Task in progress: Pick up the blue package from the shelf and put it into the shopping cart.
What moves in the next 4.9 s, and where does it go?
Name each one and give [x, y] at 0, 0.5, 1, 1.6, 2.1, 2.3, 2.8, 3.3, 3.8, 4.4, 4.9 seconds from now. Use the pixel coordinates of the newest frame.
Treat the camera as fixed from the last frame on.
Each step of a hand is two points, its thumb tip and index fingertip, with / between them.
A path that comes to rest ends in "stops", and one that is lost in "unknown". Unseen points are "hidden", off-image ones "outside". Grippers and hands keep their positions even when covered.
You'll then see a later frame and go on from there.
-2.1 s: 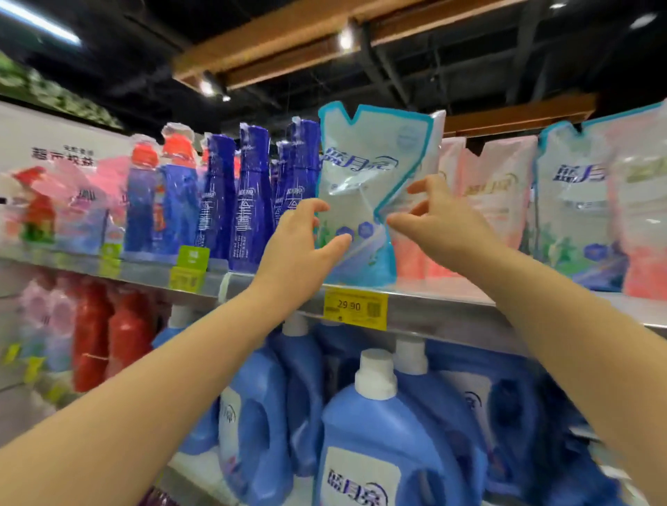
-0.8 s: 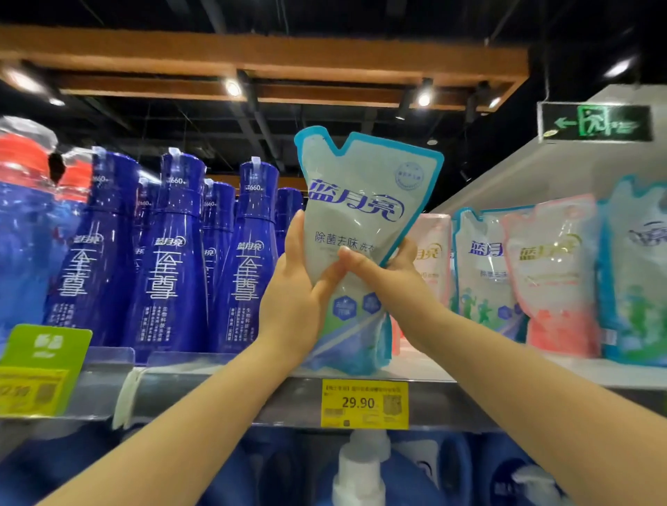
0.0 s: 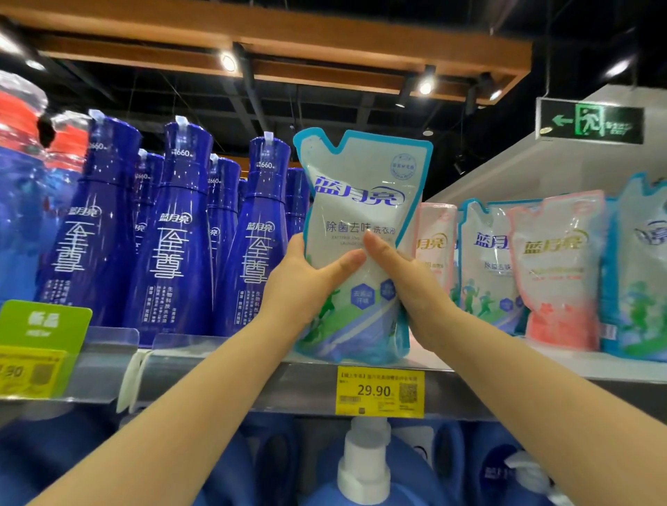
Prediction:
blue and white detergent pouch: [357, 246] [415, 184] hidden hidden hidden hidden hidden hidden hidden hidden hidden
left hand: [362, 252]/[330, 238] [418, 204]/[373, 183] outside unknown
right hand: [363, 238]/[352, 236] [401, 191]/[411, 196] outside unknown

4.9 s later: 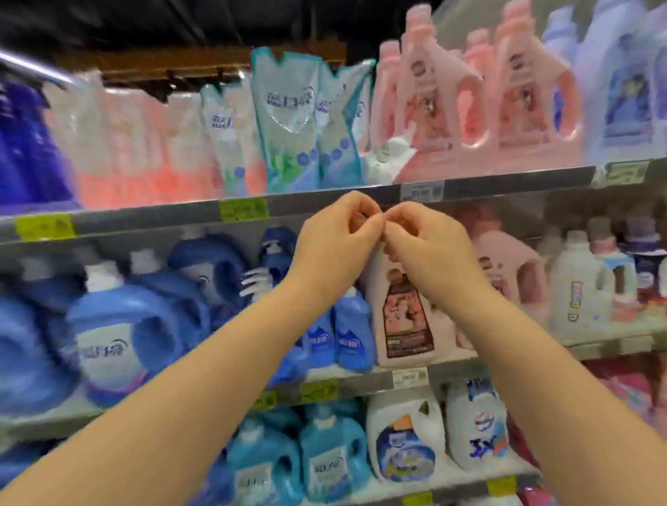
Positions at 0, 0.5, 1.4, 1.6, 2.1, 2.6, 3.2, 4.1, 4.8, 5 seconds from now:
blue and white detergent pouch: [289, 121] [289, 121] [285, 128] [280, 124] [277, 59] [548, 155] hidden outside outside outside
left hand: [384, 213]/[382, 223] [269, 155]/[268, 150] [285, 136]/[272, 132] [279, 129]/[275, 126] [274, 62]/[266, 58] [539, 170]/[506, 155] unknown
right hand: [383, 223]/[371, 229] [304, 161]/[303, 157] [279, 150]/[302, 137] [265, 138]/[294, 126] [273, 65]/[312, 49] [550, 173]/[616, 139] unknown

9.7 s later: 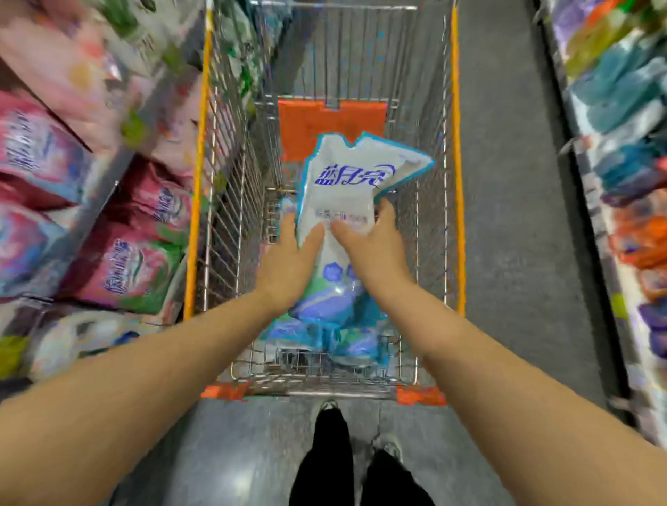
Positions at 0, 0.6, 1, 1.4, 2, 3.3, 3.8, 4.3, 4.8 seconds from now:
blue and white detergent pouch with bent corner: [339, 230] [342, 290] [341, 289] [335, 291] stops
left hand: [316, 226]/[295, 215] [331, 288]/[308, 289] [318, 289]/[298, 294] [238, 243]/[242, 254] unknown
right hand: [329, 221]/[367, 203] [341, 285]/[358, 264] [354, 283]/[356, 269] [288, 248]/[274, 239] unknown

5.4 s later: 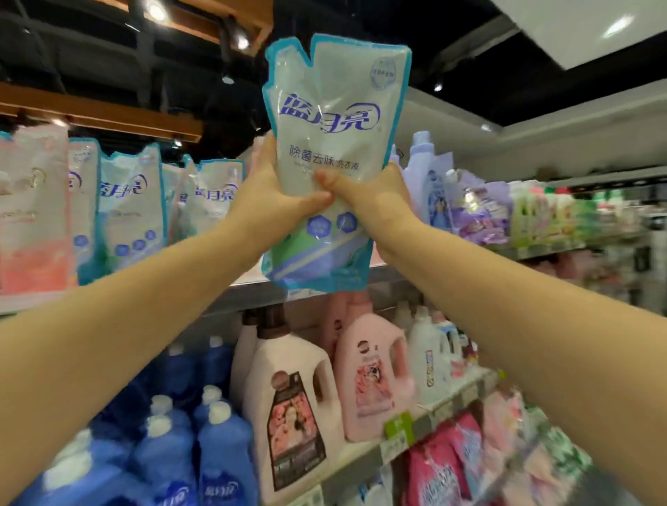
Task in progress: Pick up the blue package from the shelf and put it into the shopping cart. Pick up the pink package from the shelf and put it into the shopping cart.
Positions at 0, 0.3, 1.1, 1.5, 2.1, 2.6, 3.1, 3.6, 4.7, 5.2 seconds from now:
blue and white detergent pouch: [329, 167] [592, 248] outside outside outside outside outside stops
pink and white detergent pouch: [228, 254] [228, 254] [228, 254] [228, 254] [228, 254] [228, 254] [228, 254] [228, 254] [228, 254] [262, 253]
left hand: [341, 199]/[306, 138] [622, 303]/[557, 216] outside outside outside outside outside [559, 418]/[560, 421] [222, 243]/[219, 230] [261, 277]/[262, 225]
right hand: [316, 174]/[337, 166] [593, 266]/[595, 234] outside outside outside outside outside [546, 424]/[539, 431] [259, 228]/[260, 213] [278, 247]/[278, 222]

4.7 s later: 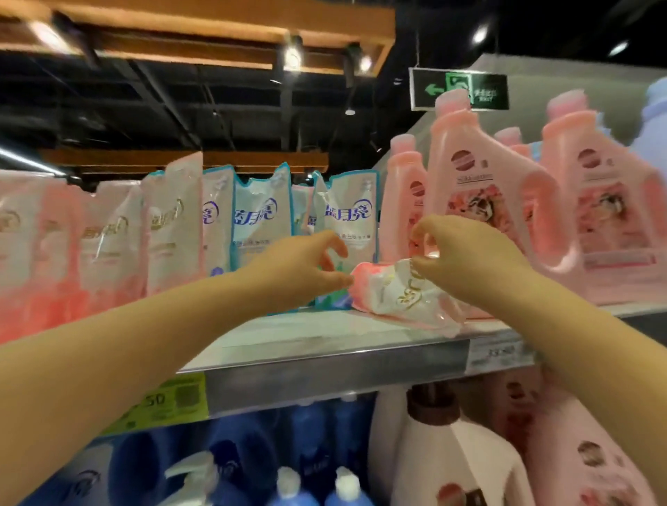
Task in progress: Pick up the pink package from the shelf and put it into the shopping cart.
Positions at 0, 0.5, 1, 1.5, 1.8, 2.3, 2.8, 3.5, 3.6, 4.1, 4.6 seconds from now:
pink and white detergent pouch: [402, 293] [415, 290] [385, 220] [366, 205] [397, 143] outside hidden hidden hidden hidden hidden
left hand: [359, 277]/[354, 258] [417, 329]/[412, 247] [383, 264]/[362, 198] [377, 219]/[350, 190] [418, 160]/[374, 133] unknown
right hand: [410, 252]/[408, 230] [438, 280]/[435, 242] [386, 120]/[357, 94] [365, 224]/[390, 194] [400, 173]/[409, 164] outside unknown

